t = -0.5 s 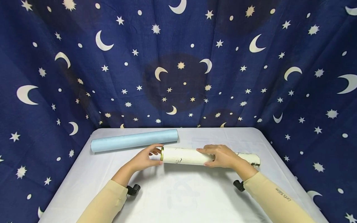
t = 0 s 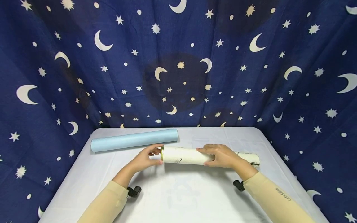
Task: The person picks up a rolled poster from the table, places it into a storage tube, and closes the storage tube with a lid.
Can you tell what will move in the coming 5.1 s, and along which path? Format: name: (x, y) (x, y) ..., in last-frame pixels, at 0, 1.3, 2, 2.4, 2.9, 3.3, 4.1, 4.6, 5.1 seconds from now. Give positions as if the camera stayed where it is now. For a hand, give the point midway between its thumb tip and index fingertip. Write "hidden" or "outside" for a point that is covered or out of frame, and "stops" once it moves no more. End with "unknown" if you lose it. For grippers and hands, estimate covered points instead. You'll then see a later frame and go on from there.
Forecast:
right hand: (207, 158) (211, 156) (212, 157) (212, 157) (212, 158) (212, 158) (212, 159) (214, 157) (215, 157)

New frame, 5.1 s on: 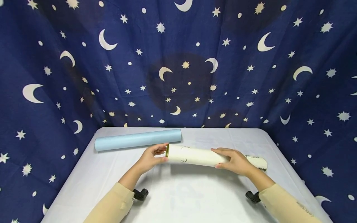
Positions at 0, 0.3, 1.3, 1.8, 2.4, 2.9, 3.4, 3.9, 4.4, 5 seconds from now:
white patterned storage tube: (217, 159) (217, 159) (217, 159) (217, 160) (219, 160) (221, 158) (229, 156) (232, 152) (233, 146) (231, 141)
gold round tube lid: (167, 152) (167, 153) (167, 154) (167, 154) (168, 155) (170, 154) (177, 152) (181, 146) (183, 141) (185, 136)
left hand: (174, 152) (173, 152) (173, 153) (172, 154) (174, 154) (170, 155) (163, 158) (152, 156) (144, 156) (137, 157)
right hand: (219, 159) (220, 159) (220, 160) (219, 160) (221, 160) (223, 159) (230, 157) (232, 151) (233, 145) (231, 140)

